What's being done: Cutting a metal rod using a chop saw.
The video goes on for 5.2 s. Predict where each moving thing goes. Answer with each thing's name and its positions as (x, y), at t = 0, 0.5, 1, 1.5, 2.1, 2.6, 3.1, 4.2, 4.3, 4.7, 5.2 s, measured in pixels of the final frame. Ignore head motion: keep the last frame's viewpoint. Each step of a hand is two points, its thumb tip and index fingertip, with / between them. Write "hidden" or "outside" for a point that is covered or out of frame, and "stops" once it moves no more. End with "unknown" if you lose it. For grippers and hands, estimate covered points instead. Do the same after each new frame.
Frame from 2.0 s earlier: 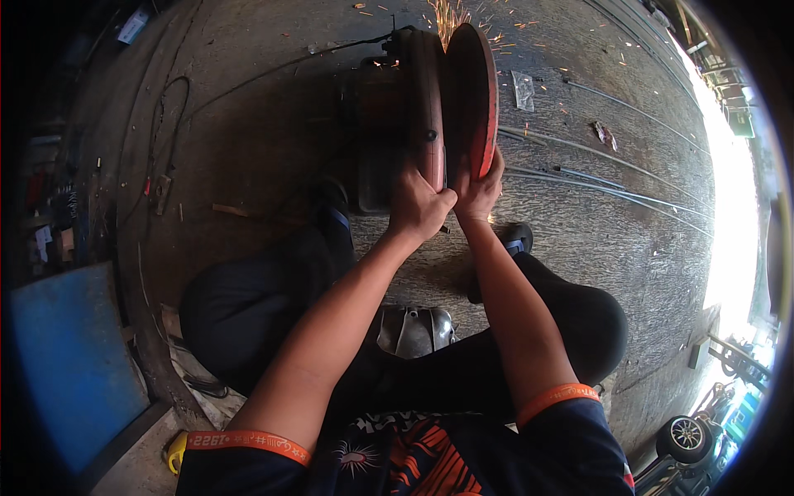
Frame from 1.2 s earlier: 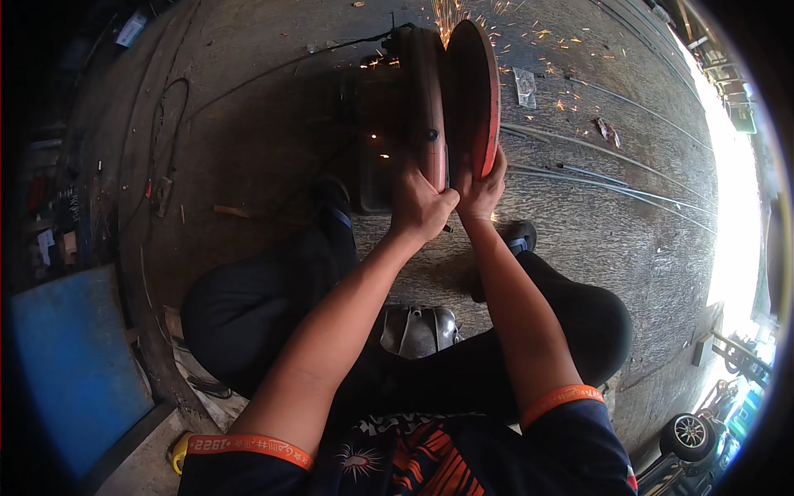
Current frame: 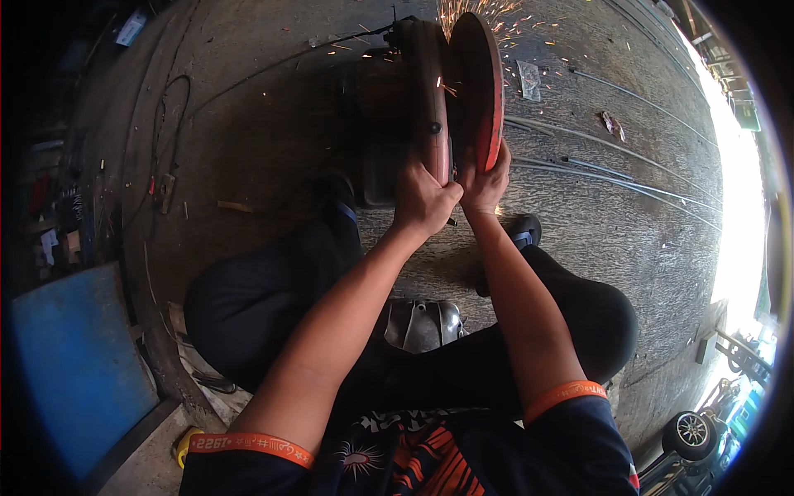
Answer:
red chop saw: (448, 95) (448, 97) (447, 97) (447, 97) (447, 98) (447, 99) (446, 98) (445, 104) (445, 98) (466, 72) (461, 62)
metal vise screw with T-handle: hidden hidden hidden hidden hidden hidden hidden (444, 230) (444, 230) (444, 230) (429, 219)
left hand: (450, 181)/(436, 144) (451, 182)/(435, 142) (451, 181)/(436, 143) (450, 183)/(436, 149) (448, 184)/(436, 147) (448, 183)/(435, 147) (445, 183)/(435, 149) (448, 188)/(433, 153) (450, 178)/(435, 143) (487, 77)/(480, 81) (472, 31)/(466, 41)

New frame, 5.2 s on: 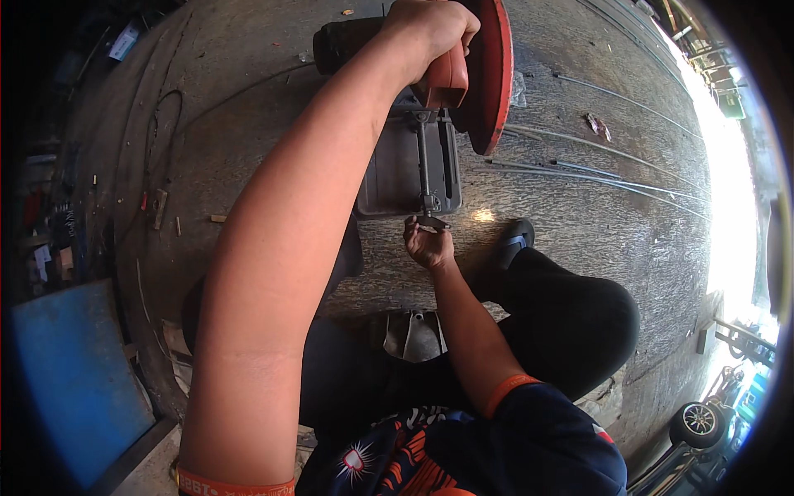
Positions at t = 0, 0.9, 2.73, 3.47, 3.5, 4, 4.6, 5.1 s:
red chop saw: (457, 64) (460, 76) (457, 88) (465, 87) (468, 87) (466, 76) (452, 63) (452, 63)
short metal rod: (337, 133) (337, 133) (337, 133) (337, 133) (337, 133) (337, 133) (363, 122) (331, 127)
left hand: (467, 34)/(461, 44) (476, 35)/(473, 46) (471, 42)/(466, 53) (475, 43)/(468, 56) (479, 44)/(471, 57) (448, 19)/(418, 55) (343, 123)/(347, 135) (283, 128)/(286, 123)
right hand: (429, 218)/(420, 217) (432, 215)/(442, 215) (362, 293)/(367, 287) (390, 272)/(386, 267) (362, 295)/(361, 286) (442, 218)/(442, 225) (423, 232)/(439, 230) (377, 221)/(381, 242)

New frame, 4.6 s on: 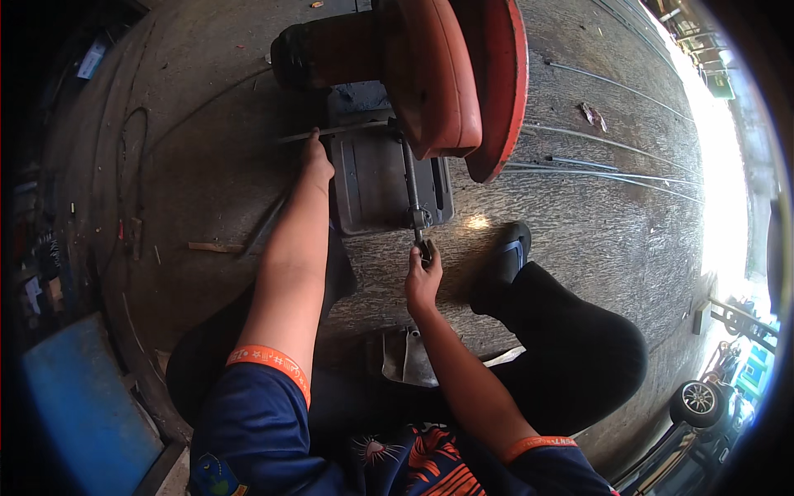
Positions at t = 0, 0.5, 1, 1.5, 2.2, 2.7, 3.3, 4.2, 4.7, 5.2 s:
red chop saw: (447, 77) (447, 77) (447, 77) (447, 77) (447, 77) (467, 61) (451, 44) (453, 49) stops
short metal rod: (335, 130) (302, 137) (153, 132) hidden outside (613, 89) (476, 159) (455, 159) (461, 158) (474, 168)
left hand: (314, 130)/(320, 142) (248, 145)/(252, 139) (91, 179)/(105, 162) unknown
right hand: (411, 248)/(427, 241) (359, 249)/(366, 271) (160, 168)/(180, 132) (665, 5)/outside (659, 37)/(608, 6) (600, 110)/(582, 105) (480, 156)/(474, 176) (458, 155)/(454, 171) (463, 156)/(461, 168) (468, 156)/(464, 147)

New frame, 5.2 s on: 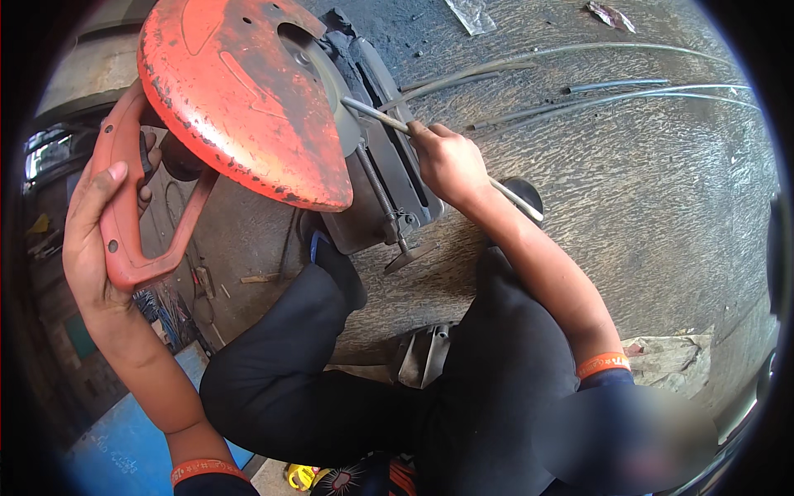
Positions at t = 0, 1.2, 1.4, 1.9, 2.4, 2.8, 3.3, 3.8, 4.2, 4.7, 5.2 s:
short metal rod: (440, 151) (416, 155) (423, 153) (425, 165) (417, 157) (417, 153) (427, 148) (421, 157) (422, 154) (427, 150) (421, 154)
left hand: (114, 165)/(127, 133) (111, 162)/(124, 136) (113, 163)/(123, 137) (109, 165)/(121, 144) (116, 147)/(135, 115) (110, 165)/(123, 150) (117, 162)/(128, 143) (111, 163)/(122, 152) (110, 160)/(123, 146) (116, 161)/(129, 141) (109, 155)/(122, 146)
right hand: (422, 143)/(417, 131) (405, 156)/(414, 161) (411, 150)/(417, 160) (410, 151)/(408, 181) (403, 154)/(408, 169) (404, 154)/(416, 165) (418, 147)/(421, 162) (414, 158)/(424, 167) (415, 160)/(420, 160) (422, 148)/(423, 161) (412, 155)/(419, 163)

